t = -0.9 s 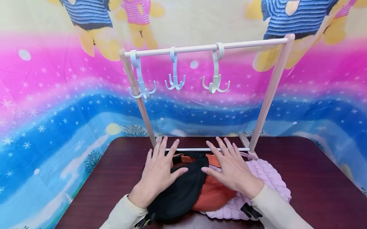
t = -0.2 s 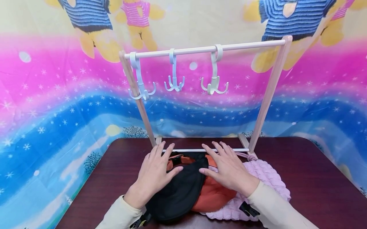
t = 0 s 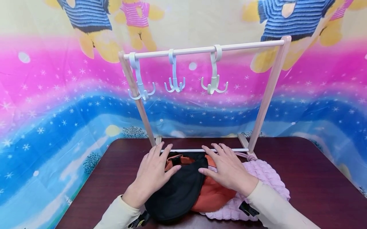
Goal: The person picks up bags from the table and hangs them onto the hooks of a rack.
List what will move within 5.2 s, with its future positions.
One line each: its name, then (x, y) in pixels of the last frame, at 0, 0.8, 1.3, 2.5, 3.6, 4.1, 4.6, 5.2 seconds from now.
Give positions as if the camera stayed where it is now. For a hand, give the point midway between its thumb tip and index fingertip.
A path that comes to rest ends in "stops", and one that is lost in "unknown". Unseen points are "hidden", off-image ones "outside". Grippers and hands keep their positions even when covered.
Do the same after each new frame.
left hand: (177, 156) (172, 154) (170, 152) (163, 152) (155, 152) (151, 152) (151, 154) (151, 155)
right hand: (203, 158) (203, 156) (201, 155) (197, 153) (198, 155) (200, 156) (202, 158) (201, 160)

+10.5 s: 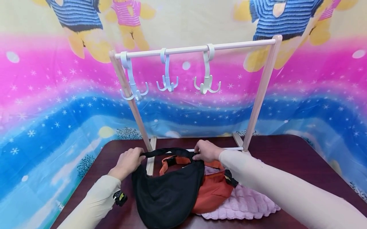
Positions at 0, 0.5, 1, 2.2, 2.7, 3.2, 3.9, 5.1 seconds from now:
left hand: (146, 158) (145, 156) (144, 155) (145, 152) (143, 151) (141, 149) (139, 147) (138, 146)

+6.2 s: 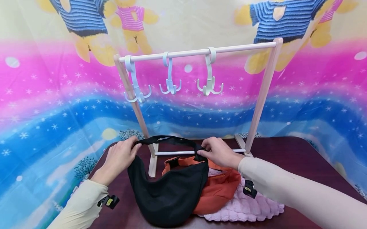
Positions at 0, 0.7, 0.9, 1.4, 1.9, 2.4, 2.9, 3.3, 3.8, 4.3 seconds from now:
black crescent shoulder bag: (167, 198) (167, 198) (167, 198) (166, 197) (166, 195) (165, 194) (164, 193) (163, 190) (162, 188) (161, 186)
left hand: (140, 146) (141, 146) (140, 147) (139, 145) (138, 143) (137, 141) (136, 139) (135, 136) (134, 135) (134, 134)
right hand: (200, 154) (199, 154) (199, 155) (198, 152) (198, 150) (199, 150) (197, 146) (197, 143) (196, 141) (195, 139)

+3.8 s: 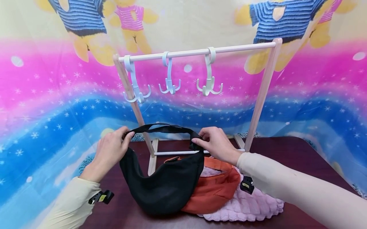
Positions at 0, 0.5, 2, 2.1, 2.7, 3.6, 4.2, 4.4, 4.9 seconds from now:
black crescent shoulder bag: (162, 188) (161, 187) (160, 180) (159, 179) (158, 176) (156, 169) (153, 166) (152, 166) (148, 165)
left hand: (134, 135) (133, 134) (130, 129) (129, 128) (126, 127) (121, 123) (118, 119) (117, 117) (113, 114)
right hand: (196, 142) (195, 139) (192, 131) (192, 131) (190, 126) (187, 121) (185, 117) (183, 116) (178, 112)

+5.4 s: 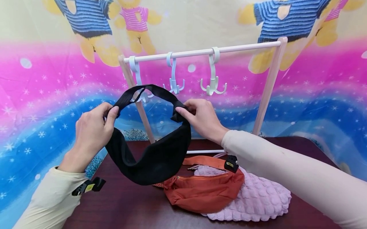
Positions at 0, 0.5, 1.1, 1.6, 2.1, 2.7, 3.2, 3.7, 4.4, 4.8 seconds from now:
left hand: (117, 111) (117, 110) (118, 111) (119, 114) (121, 116) (124, 117) (126, 118) (128, 120) stops
right hand: (179, 110) (178, 110) (177, 111) (176, 112) (177, 114) (177, 118) (178, 119) (178, 122) (179, 125) (178, 127)

